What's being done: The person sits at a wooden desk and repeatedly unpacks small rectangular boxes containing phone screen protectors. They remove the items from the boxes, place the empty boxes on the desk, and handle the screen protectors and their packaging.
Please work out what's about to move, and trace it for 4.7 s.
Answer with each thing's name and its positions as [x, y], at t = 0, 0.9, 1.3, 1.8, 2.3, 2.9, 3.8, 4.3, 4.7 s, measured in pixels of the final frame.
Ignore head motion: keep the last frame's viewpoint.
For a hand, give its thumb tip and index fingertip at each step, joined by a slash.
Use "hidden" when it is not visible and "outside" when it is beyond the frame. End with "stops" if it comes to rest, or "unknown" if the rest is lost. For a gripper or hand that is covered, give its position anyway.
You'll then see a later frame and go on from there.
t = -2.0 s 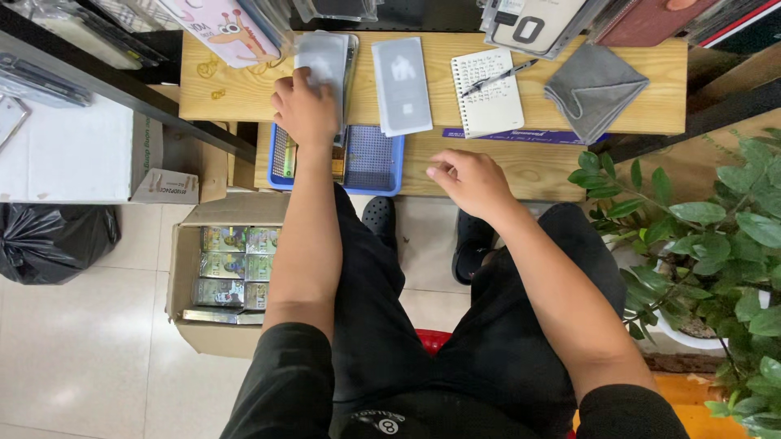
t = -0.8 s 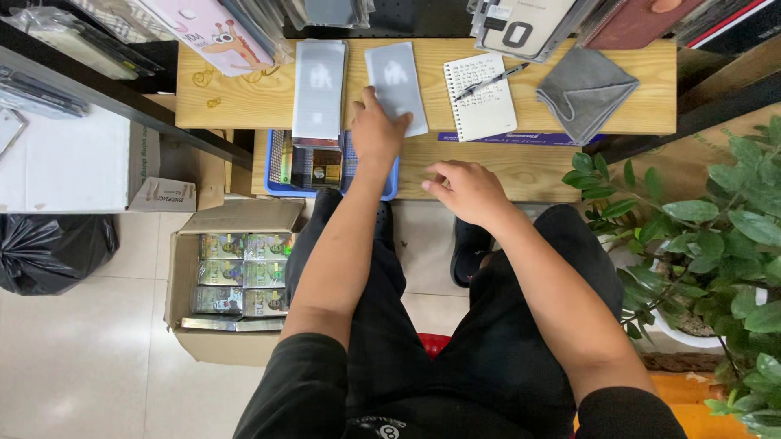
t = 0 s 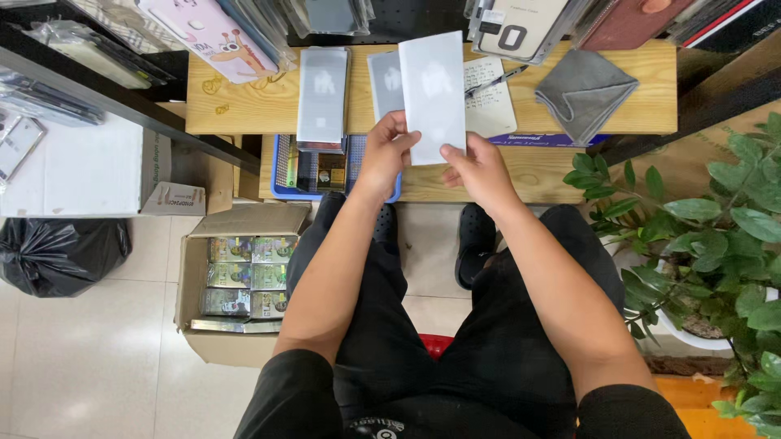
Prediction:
translucent white sleeve: [433, 98] [411, 163] [414, 179] [417, 178] [422, 181] stops
black screen protector with gorilla logo: hidden [412, 141] [418, 155] [418, 153] [426, 157] stops
left hand: [416, 133]/[418, 119] [398, 142]/[435, 136] [399, 150]/[446, 148] [407, 147]/[450, 144] [418, 152]/[452, 147] [417, 151]/[447, 147] [417, 154]/[447, 149] [415, 153]/[448, 149] [416, 152]/[453, 149]
right hand: [441, 149]/[449, 136] [415, 210]/[416, 207] [472, 158]/[473, 167] [536, 169]/[530, 183] [531, 177]/[526, 187] [535, 186]/[527, 195] [523, 177]/[537, 159] [513, 186]/[531, 161] [515, 188]/[527, 160]

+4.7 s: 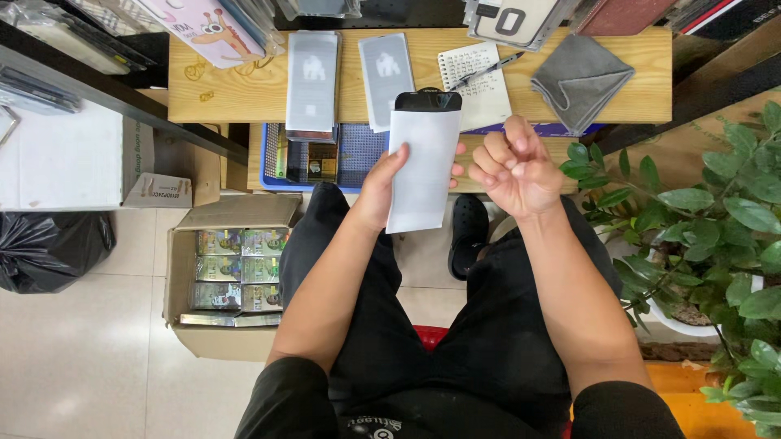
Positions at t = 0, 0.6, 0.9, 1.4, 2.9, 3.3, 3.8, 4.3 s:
translucent white sleeve: [422, 171] [431, 179] [458, 211] [466, 233] [426, 196] [425, 193] [427, 190] [408, 177]
black screen protector with gorilla logo: [426, 146] [438, 156] [468, 190] [532, 144] [442, 181] [436, 179] [440, 181] [419, 170]
left hand: [411, 140]/[449, 137] [420, 151]/[462, 152] [452, 180]/[495, 198] [462, 194]/[512, 226] [408, 146]/[475, 169] [398, 141]/[470, 161] [411, 155]/[457, 154] [390, 145]/[426, 146]
right hand: [512, 177]/[525, 148] [512, 143]/[522, 131] [531, 157]/[490, 106] [593, 111]/[554, 69] [502, 125]/[532, 126] [529, 113]/[520, 158] [474, 170]/[476, 107] [431, 202]/[421, 145]

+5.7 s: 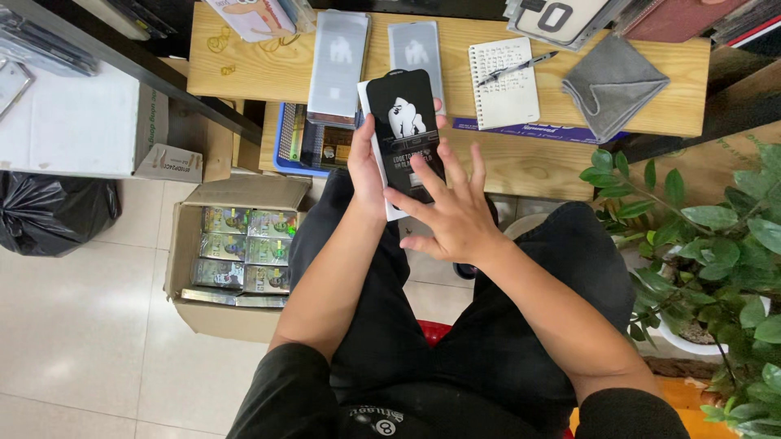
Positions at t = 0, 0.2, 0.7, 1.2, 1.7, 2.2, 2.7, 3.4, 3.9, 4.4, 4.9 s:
translucent white sleeve: [393, 151] [379, 146] [408, 156] [438, 178] [441, 176] [442, 180] [443, 178] [444, 162] [421, 152] [429, 158] [431, 158]
black screen protector with gorilla logo: [408, 137] [392, 132] [418, 146] [452, 173] [453, 173] [455, 174] [456, 169] [501, 163] [512, 182] stops
left hand: [373, 116]/[435, 102] [356, 110]/[411, 89] [371, 112]/[437, 104] [419, 139]/[458, 144] [415, 127]/[466, 124] [423, 141]/[467, 142] [436, 136]/[466, 124] [450, 146]/[455, 114] [408, 125]/[413, 102] [414, 128]/[424, 109] [417, 129]/[430, 113]
right hand: [399, 244]/[382, 194] [403, 248]/[384, 201] [415, 246]/[392, 203] [455, 203]/[441, 146] [434, 221]/[420, 160] [476, 180]/[479, 112] [469, 176]/[491, 108] [544, 126]/[520, 96] [564, 136]/[503, 108] [565, 132]/[512, 105] [567, 132]/[514, 103]

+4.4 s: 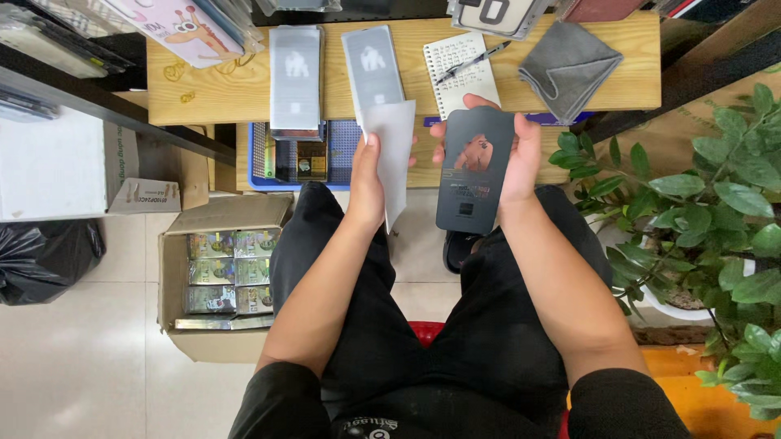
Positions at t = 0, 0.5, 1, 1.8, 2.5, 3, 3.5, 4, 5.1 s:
translucent white sleeve: [393, 161] [395, 162] [396, 164] [396, 163] [396, 162] [395, 164] [398, 165] [400, 166] [430, 188]
black screen protector with gorilla logo: [475, 169] [474, 170] [473, 170] [475, 168] [473, 168] [471, 169] [471, 171] [471, 170] [454, 157]
left hand: [372, 134]/[383, 114] [374, 135]/[389, 117] [378, 135]/[395, 119] [376, 135]/[392, 117] [377, 136]/[394, 119] [376, 137]/[398, 122] [380, 135]/[400, 124] [382, 137]/[402, 124] [434, 156]/[445, 134]
right hand: [519, 120]/[465, 100] [520, 121]/[467, 98] [518, 123]/[465, 100] [520, 116]/[468, 95] [518, 116]/[467, 95] [517, 119]/[463, 98] [514, 121]/[462, 100] [514, 122]/[462, 98] [490, 108]/[473, 92]

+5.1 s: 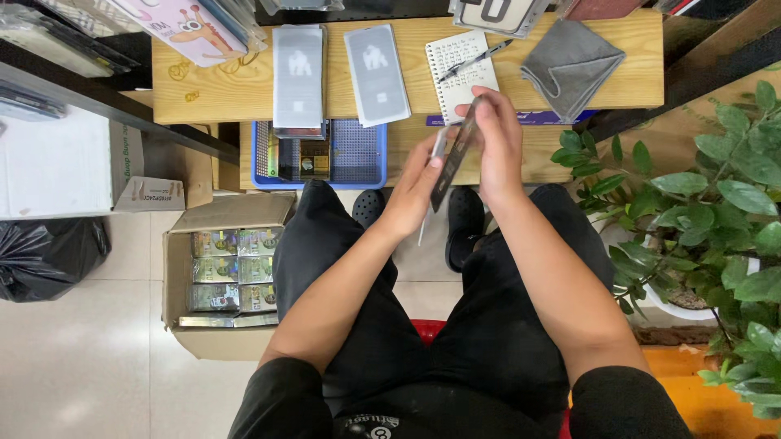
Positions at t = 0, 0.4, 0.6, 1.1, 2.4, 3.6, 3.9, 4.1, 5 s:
translucent white sleeve: [431, 185] [430, 184] [427, 179] [398, 163] [371, 154] [434, 196] [434, 199] [437, 207] [427, 185]
black screen protector with gorilla logo: [455, 155] [441, 157] [434, 151] [395, 134] [364, 125] [552, 132] [537, 138] [535, 141] [428, 178]
left hand: [435, 153]/[446, 132] [438, 152]/[449, 133] [398, 133]/[449, 140] [358, 119]/[417, 120] [327, 119]/[380, 95] [452, 180]/[452, 175] [455, 193]/[455, 176] [457, 197]/[458, 179] [431, 152]/[430, 146]
right hand: [491, 105]/[474, 90] [466, 114]/[462, 95] [474, 141]/[466, 87] [395, 220]/[377, 166] [402, 227]/[376, 188] [647, 87]/[577, 49] [623, 93]/[547, 58] [617, 93]/[544, 59] [453, 140]/[438, 121]

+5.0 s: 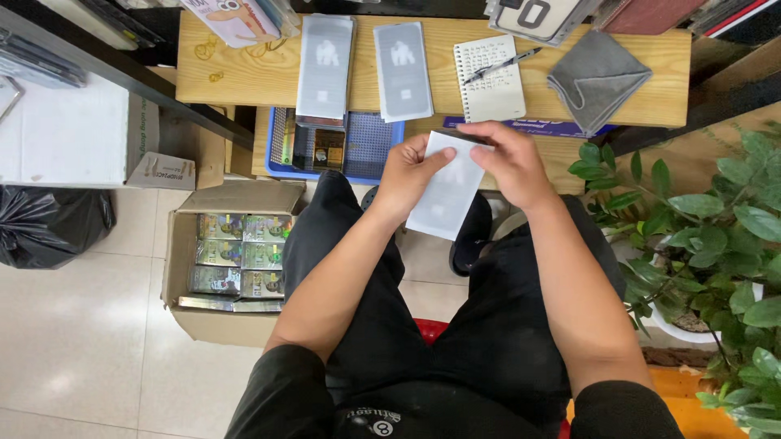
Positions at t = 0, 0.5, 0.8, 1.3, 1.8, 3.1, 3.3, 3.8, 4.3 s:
translucent white sleeve: [447, 185] [447, 164] [429, 124] [323, 70] [327, 72] [327, 83] stops
screen protector in translucent white sleeve: [403, 69] [403, 69] [403, 69] [403, 69] [403, 69] [404, 73] [413, 94] [428, 95] [443, 96]
stack of sleeved screen protectors: hidden hidden hidden hidden hidden [405, 80] [412, 99] [403, 100] [407, 79]
left hand: [456, 153]/[455, 147] [444, 138]/[426, 113] [444, 161]/[424, 106] [348, 85]/[314, 59] [347, 91]/[311, 53] [401, 101]/[382, 80] [404, 111]/[385, 93] [397, 107]/[386, 100] [398, 78]/[386, 66]
right hand: [480, 143]/[466, 123] [463, 147]/[467, 109] [472, 128]/[486, 98] [449, 148]/[448, 133] [441, 162]/[440, 146] [418, 105]/[433, 89] [418, 118]/[436, 106] [435, 111]/[436, 108] [461, 121]/[457, 122]

